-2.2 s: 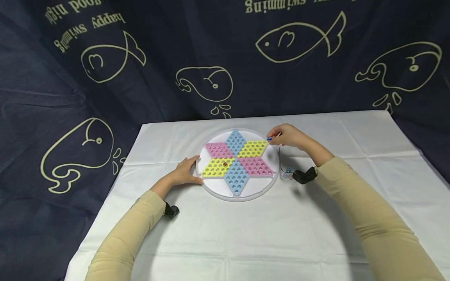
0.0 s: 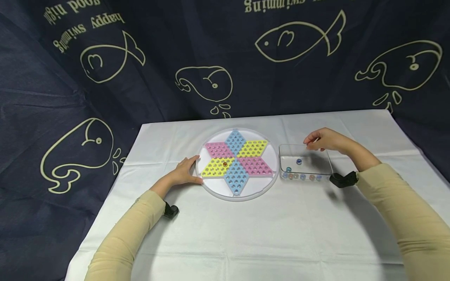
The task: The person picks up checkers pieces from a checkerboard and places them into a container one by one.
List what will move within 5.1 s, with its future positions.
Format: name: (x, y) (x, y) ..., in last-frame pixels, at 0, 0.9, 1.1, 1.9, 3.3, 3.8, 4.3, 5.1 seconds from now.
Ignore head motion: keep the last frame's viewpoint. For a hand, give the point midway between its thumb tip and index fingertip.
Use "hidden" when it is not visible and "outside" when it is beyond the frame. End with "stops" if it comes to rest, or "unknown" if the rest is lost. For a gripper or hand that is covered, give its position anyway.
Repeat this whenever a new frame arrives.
right hand: (309, 146) (279, 140) (269, 141) (247, 149) (229, 163) (228, 166) (229, 167) (231, 165)

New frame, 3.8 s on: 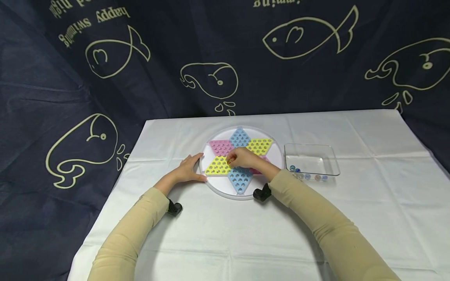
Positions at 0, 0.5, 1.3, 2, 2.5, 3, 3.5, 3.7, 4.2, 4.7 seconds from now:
red-orange glass marble: (229, 162) (229, 162) (232, 160) (240, 153) (250, 148) (261, 143) (273, 140) (277, 139) (286, 137) (293, 137)
right hand: (233, 165) (233, 166) (236, 163) (244, 157) (253, 151) (265, 145) (276, 142) (281, 141) (289, 139) (296, 139)

